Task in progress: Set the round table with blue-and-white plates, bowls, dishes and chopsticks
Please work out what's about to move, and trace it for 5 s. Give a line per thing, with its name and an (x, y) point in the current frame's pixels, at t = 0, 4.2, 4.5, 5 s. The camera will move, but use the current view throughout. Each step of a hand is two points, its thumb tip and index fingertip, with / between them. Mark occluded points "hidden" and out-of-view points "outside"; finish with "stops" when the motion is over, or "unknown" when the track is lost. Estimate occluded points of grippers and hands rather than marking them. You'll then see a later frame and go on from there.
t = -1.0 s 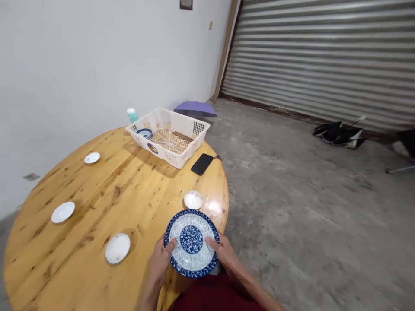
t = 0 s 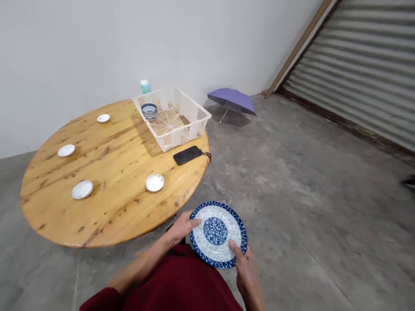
stack of blue-and-white plates: (217, 233) (175, 137) stops
left hand: (206, 222)/(207, 221) (178, 136)/(172, 135) (195, 183)/(192, 181) (214, 241)/(208, 237)

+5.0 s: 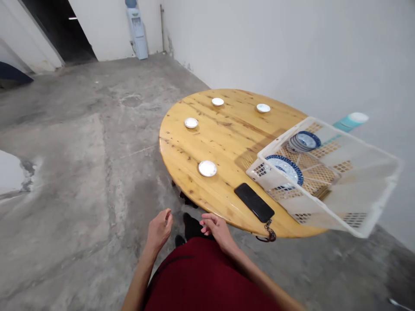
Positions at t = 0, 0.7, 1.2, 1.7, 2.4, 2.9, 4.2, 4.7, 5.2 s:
left hand: (169, 217)/(172, 212) (137, 163)/(142, 163) (130, 141)/(134, 143) (130, 119)/(134, 123) (155, 88)/(157, 94) (175, 77)/(176, 83) (222, 70)/(221, 75) (258, 84)/(255, 84) (270, 95)/(265, 96)
right hand: (203, 220)/(202, 217) (152, 169)/(151, 168) (146, 149)/(147, 149) (143, 132)/(145, 132) (167, 93)/(168, 94) (178, 87)/(179, 87) (207, 82)/(208, 86) (210, 84)/(208, 89) (214, 81)/(211, 86)

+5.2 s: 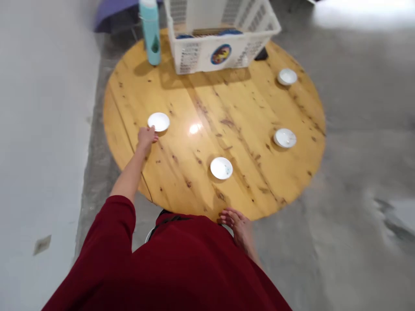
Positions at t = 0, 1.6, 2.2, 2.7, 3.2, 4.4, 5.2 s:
small white dish: (159, 122) (222, 165) (217, 160) (226, 199) (256, 212) (328, 186) (287, 135)
left hand: (153, 126)/(156, 133) (216, 162)/(212, 156) (216, 157)/(213, 161) (223, 194)/(223, 196) (262, 213)/(262, 214) (341, 181)/(333, 185) (298, 133)/(293, 135)
right hand: (227, 211)/(227, 210) (238, 169)/(234, 168) (231, 166)/(227, 166) unknown

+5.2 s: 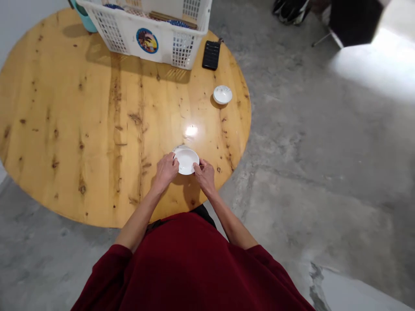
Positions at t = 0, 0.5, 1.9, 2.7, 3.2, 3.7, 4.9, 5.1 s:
small white dish: (186, 161) (184, 156) (188, 186) (289, 200) (295, 176) (297, 125) (228, 86) (225, 88)
left hand: (175, 160)/(177, 161) (174, 155)/(171, 149) (177, 184)/(179, 187) (278, 194)/(274, 197) (286, 173)/(282, 176) (288, 126)/(285, 130) (229, 90)/(224, 92) (227, 93)/(222, 95)
right hand: (195, 164)/(192, 165) (192, 156)/(190, 154) (195, 190)/(193, 189) (300, 203)/(288, 200) (308, 177)/(294, 177) unknown

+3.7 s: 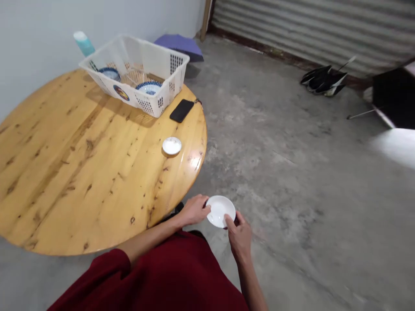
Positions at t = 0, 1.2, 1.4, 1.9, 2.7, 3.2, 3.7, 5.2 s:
small white dish: (220, 211) (175, 146) (174, 146) (172, 150) (176, 151) (197, 147) (228, 126) (168, 51)
left hand: (208, 208)/(209, 211) (171, 150)/(169, 150) (169, 151)/(168, 151) (165, 154)/(163, 153) (170, 151)/(171, 153) (191, 147)/(191, 149) (223, 124)/(221, 128) (166, 46)/(167, 60)

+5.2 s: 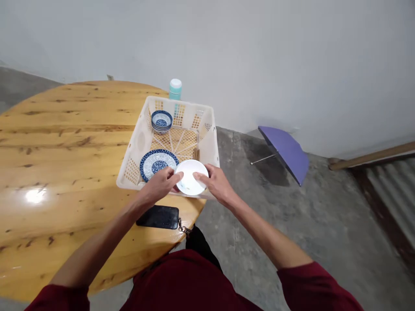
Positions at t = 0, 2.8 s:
small white dish: (191, 177) (191, 131)
left hand: (188, 173)/(179, 181) (169, 109)/(172, 115)
right hand: (193, 174)/(194, 173) (212, 112)/(209, 109)

